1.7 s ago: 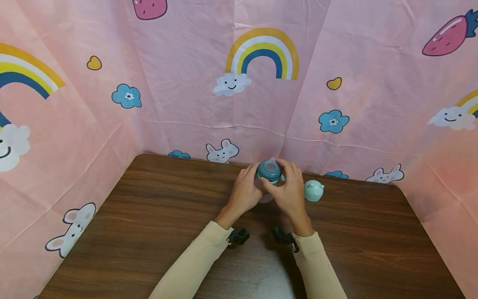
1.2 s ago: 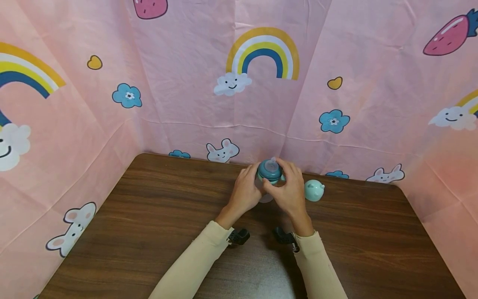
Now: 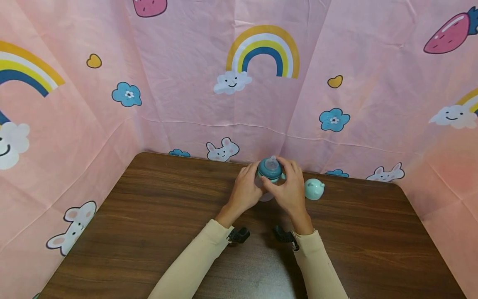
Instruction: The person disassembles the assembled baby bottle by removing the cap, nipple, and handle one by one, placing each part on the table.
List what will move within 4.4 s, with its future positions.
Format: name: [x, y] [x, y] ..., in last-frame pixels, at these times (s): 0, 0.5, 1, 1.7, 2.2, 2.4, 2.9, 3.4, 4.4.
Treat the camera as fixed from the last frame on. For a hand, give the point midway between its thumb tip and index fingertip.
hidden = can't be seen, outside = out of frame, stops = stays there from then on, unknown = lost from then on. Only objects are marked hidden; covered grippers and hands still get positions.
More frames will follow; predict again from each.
teal bottle collar with clear nipple: [270, 168] [270, 167] [271, 168] [271, 167] [270, 166] [271, 166] [274, 164] [281, 162] [303, 161]
right hand: [261, 167] [262, 167] [261, 168] [261, 167] [261, 167] [261, 166] [263, 164] [272, 162] [295, 162]

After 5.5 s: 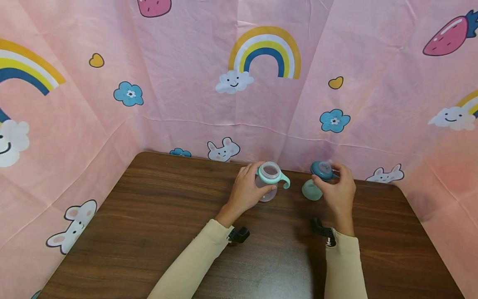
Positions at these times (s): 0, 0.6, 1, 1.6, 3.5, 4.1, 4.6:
teal bottle collar with clear nipple: [323, 169] [333, 174] [337, 179] [338, 187] [335, 192] stops
right hand: [315, 170] [325, 175] [330, 179] [330, 186] [328, 192] stops

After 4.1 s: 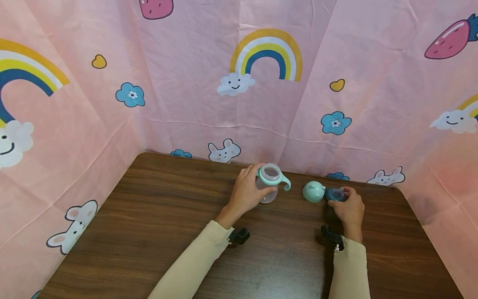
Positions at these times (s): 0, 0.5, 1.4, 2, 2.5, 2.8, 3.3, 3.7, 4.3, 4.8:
right hand: [329, 195] [329, 195] [331, 177] [295, 175] [279, 179] stops

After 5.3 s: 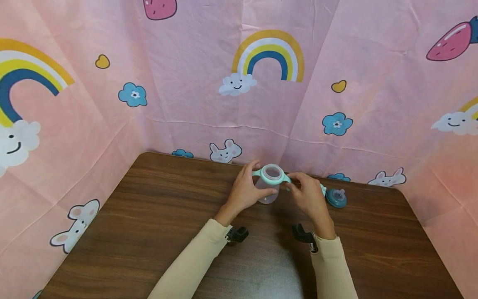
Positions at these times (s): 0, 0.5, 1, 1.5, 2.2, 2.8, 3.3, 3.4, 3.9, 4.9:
mint green bottle handle ring: [273, 174] [273, 173] [273, 173] [273, 173] [272, 173] [273, 173] [273, 173] [273, 173] [273, 172] [283, 166]
right hand: [279, 180] [278, 180] [279, 179] [279, 180] [278, 180] [279, 179] [280, 178] [280, 178] [280, 178] [289, 174]

